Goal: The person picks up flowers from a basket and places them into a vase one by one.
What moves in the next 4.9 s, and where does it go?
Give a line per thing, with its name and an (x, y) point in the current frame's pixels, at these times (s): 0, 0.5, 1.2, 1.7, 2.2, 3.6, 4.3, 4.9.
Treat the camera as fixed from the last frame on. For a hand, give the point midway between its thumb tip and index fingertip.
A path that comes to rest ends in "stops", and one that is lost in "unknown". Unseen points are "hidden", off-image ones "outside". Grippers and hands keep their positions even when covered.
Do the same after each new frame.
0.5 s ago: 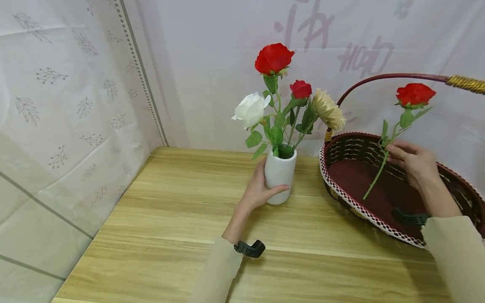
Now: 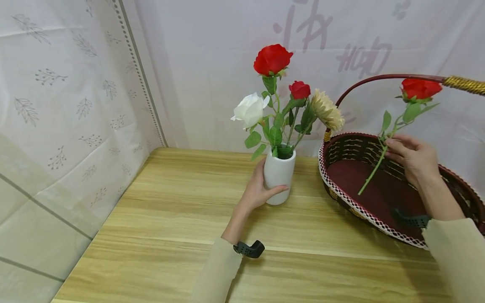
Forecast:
large red rose with leafy stem: (392, 134) (383, 135) (355, 141) (354, 133) (372, 114) (358, 106) (340, 119) (328, 126)
right hand: (386, 138) (375, 143) (345, 154) (344, 148) (360, 127) (335, 122) (315, 136) (304, 141)

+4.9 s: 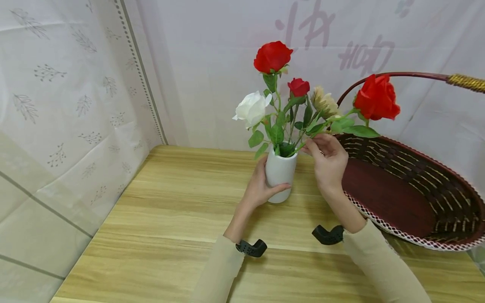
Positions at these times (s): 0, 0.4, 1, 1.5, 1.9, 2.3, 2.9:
large red rose with leafy stem: (329, 124) (327, 123) (320, 123) (318, 126) (317, 128) stops
right hand: (305, 139) (304, 139) (298, 142) (295, 145) (294, 146) (294, 147) (297, 152)

